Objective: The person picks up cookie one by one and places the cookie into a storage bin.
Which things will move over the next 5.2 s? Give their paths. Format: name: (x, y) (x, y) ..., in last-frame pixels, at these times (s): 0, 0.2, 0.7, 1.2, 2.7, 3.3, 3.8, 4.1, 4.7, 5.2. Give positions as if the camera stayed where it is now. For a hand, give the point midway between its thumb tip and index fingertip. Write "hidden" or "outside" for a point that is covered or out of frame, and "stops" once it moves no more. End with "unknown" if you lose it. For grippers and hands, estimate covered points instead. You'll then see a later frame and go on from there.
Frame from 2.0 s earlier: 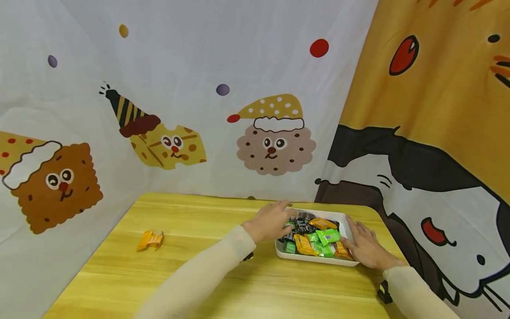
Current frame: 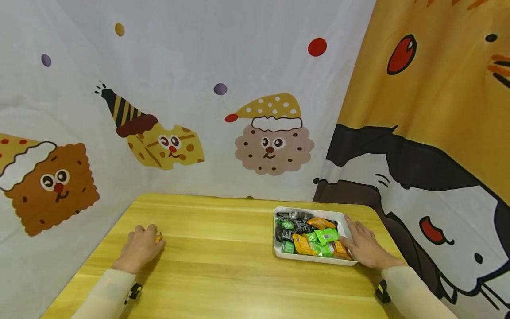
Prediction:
bunch of orange-wrapped cookies: (158, 237) (158, 237) (159, 238) (162, 236) (196, 231) (221, 232) (242, 233) (257, 233) (280, 236) (290, 239)
left hand: (159, 237) (159, 237) (159, 237) (162, 235) (200, 229) (225, 231) (247, 232) (262, 233) (286, 235) (296, 238)

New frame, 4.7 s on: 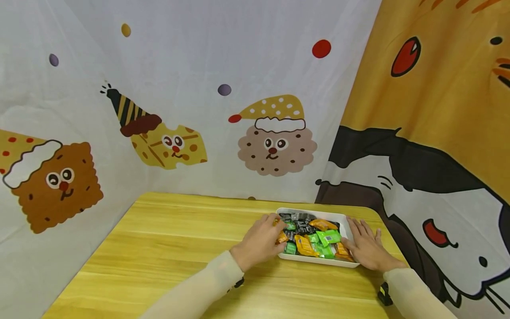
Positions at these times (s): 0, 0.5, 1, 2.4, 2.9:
bunch of orange-wrapped cookies: (282, 237) (292, 239) (295, 243) (289, 241) (289, 241)
left hand: (288, 235) (298, 239) (303, 243) (260, 237) (244, 239)

